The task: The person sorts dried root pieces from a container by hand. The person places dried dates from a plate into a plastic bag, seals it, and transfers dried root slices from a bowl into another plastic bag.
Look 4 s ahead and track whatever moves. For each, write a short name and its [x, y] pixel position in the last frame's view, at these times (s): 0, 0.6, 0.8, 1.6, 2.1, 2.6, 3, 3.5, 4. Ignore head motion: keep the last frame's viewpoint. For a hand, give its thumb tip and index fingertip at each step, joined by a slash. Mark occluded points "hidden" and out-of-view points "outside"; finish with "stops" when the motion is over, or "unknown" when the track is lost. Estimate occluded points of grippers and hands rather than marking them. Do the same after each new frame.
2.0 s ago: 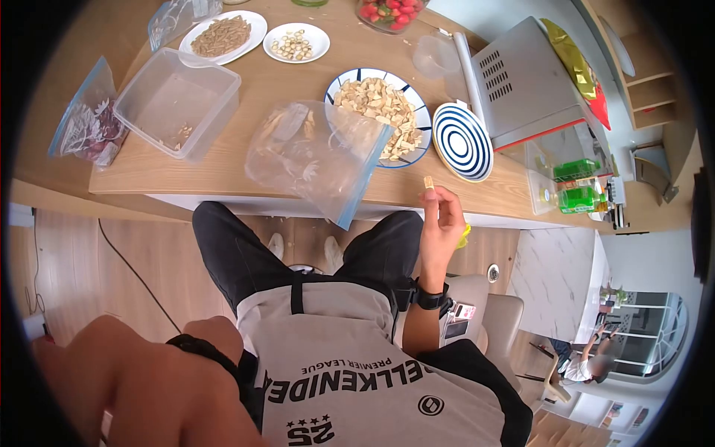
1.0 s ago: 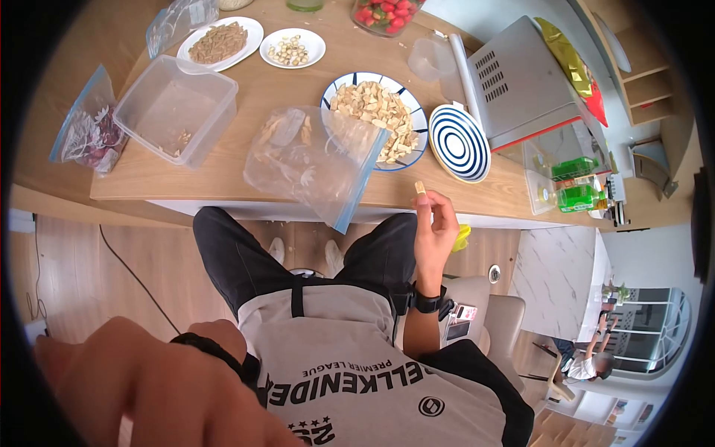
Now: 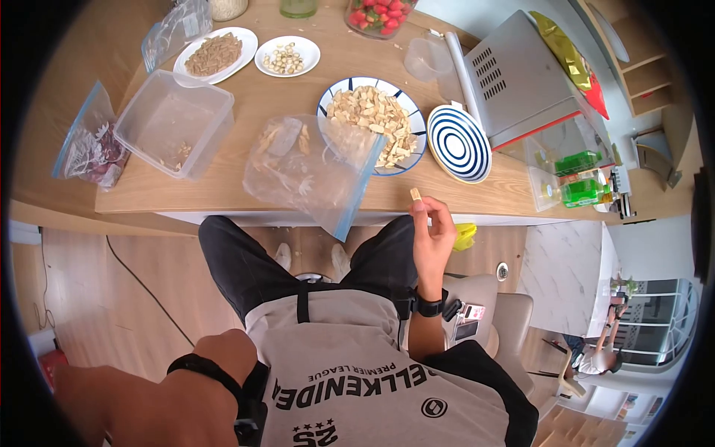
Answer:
clear zip bag with blue seal: [313, 170] [313, 170] [317, 171] [304, 146] stops
short pale dried root slice: [416, 194] [368, 201] [384, 196] [485, 164] hidden hidden hidden hidden hidden
right hand: [418, 204]/[417, 200] [375, 208]/[375, 206] [363, 203]/[365, 197] [472, 181]/[482, 171] [397, 142]/[405, 125] [391, 131]/[394, 127] [420, 128]/[430, 112] [372, 129]/[375, 121] [375, 124]/[379, 128]

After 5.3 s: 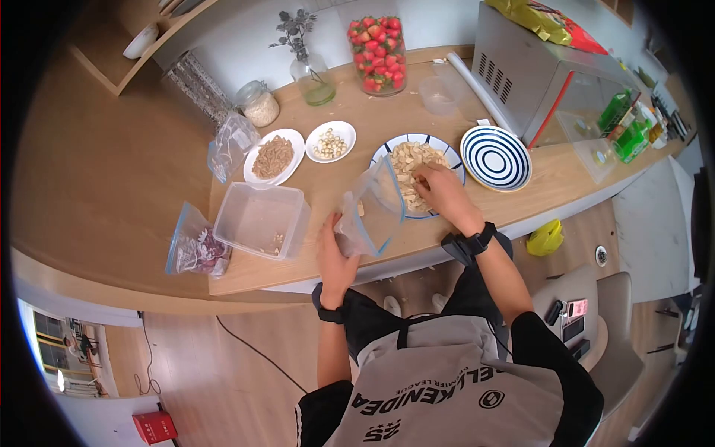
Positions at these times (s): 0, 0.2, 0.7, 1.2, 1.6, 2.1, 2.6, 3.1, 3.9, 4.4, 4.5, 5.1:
clear zip bag with blue seal: [370, 212] [372, 213] [373, 213] [373, 211] [347, 205] [351, 205] [361, 206] [364, 210] [387, 209] [395, 212] [391, 207] [386, 206]
left hand: [358, 245]/[331, 213] [359, 243]/[331, 213] [362, 242]/[332, 213] [361, 243]/[333, 214] [347, 235]/[326, 216] [347, 235]/[326, 218] [350, 235]/[326, 218] [351, 238]/[327, 218] [374, 237]/[344, 215] [390, 249]/[359, 205] [388, 247]/[356, 206] [382, 241]/[350, 206]
right hand: [418, 184]/[418, 176] [420, 181]/[418, 175] [431, 167]/[430, 156] [432, 176]/[431, 161] [429, 177]/[425, 168] [430, 166]/[427, 158] [433, 163]/[429, 152] [410, 168]/[409, 152] [416, 179]/[416, 172] [433, 165]/[432, 161] [434, 166]/[433, 162] [464, 151]/[464, 146]

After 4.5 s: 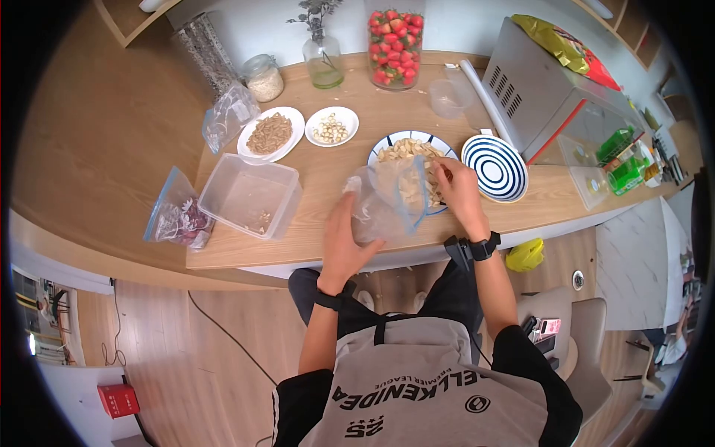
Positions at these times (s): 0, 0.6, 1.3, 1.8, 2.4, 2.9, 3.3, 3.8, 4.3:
clear zip bag with blue seal: [387, 200] [383, 198] [380, 196] [381, 197] [378, 197] [361, 179] [348, 179] [364, 193] [371, 194]
left hand: [378, 239]/[352, 194] [373, 233]/[346, 193] [373, 229]/[341, 194] [373, 230]/[342, 195] [373, 230]/[344, 194] [372, 230]/[334, 192] [366, 231]/[331, 193] [371, 230]/[328, 192] [372, 233]/[333, 193]
right hand: [436, 166]/[436, 162] [471, 155]/[471, 151] [431, 182]/[431, 171] [443, 169]/[444, 165] [392, 205]/[396, 192] [349, 217]/[353, 209] [345, 232]/[342, 217] [409, 194]/[413, 178] [413, 184]/[415, 180]

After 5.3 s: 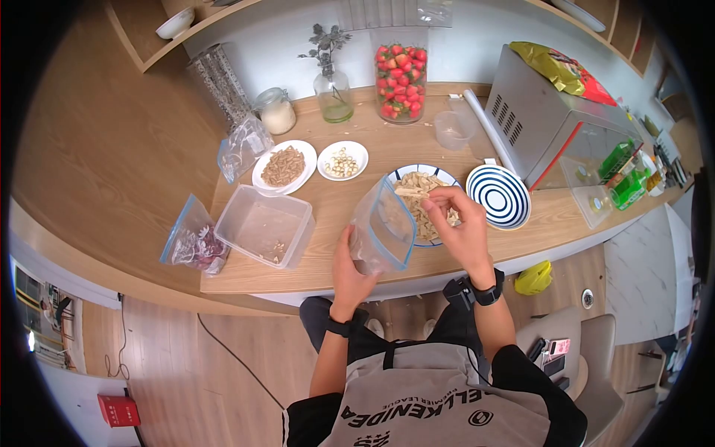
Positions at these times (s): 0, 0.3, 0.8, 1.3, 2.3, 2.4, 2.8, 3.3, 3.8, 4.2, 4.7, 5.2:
long pale dried root slice: [411, 192] [401, 204] [412, 197] [443, 200] hidden hidden hidden hidden hidden hidden hidden hidden
right hand: [425, 205]/[429, 195] [416, 211]/[418, 202] [424, 204]/[425, 195] [446, 201]/[444, 191] [432, 211]/[434, 199] [432, 208]/[432, 200] [444, 194]/[444, 187] [441, 206]/[441, 196] [422, 216]/[424, 211] [424, 208]/[427, 206] [427, 206]/[429, 202] [474, 190]/[474, 180]

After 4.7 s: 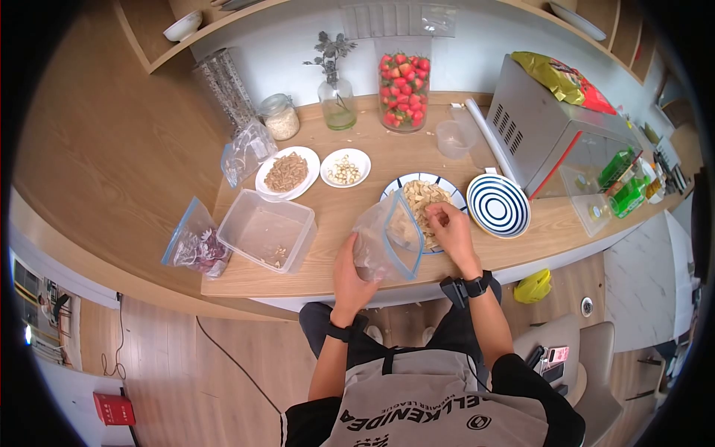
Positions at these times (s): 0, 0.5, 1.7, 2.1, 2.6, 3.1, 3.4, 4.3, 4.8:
right hand: [428, 214]/[430, 210] [474, 199]/[474, 189] [427, 222]/[425, 217] [428, 217]/[429, 206] [446, 198]/[448, 192] [419, 213]/[423, 201] [414, 218]/[418, 209] [426, 213]/[427, 202] [418, 224]/[420, 217]

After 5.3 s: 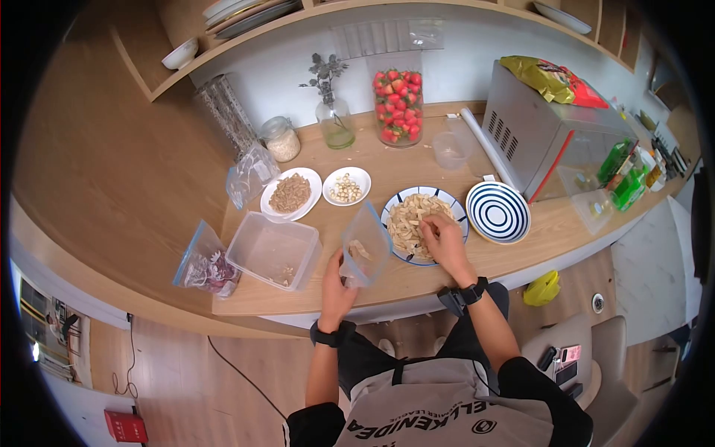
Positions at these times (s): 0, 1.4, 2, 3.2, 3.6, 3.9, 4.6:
right hand: [423, 225]/[424, 222] [416, 236]/[418, 228] [435, 210]/[435, 206] [420, 229]/[421, 227] [440, 219]/[441, 214] [409, 237]/[409, 227] [414, 233]/[414, 229]

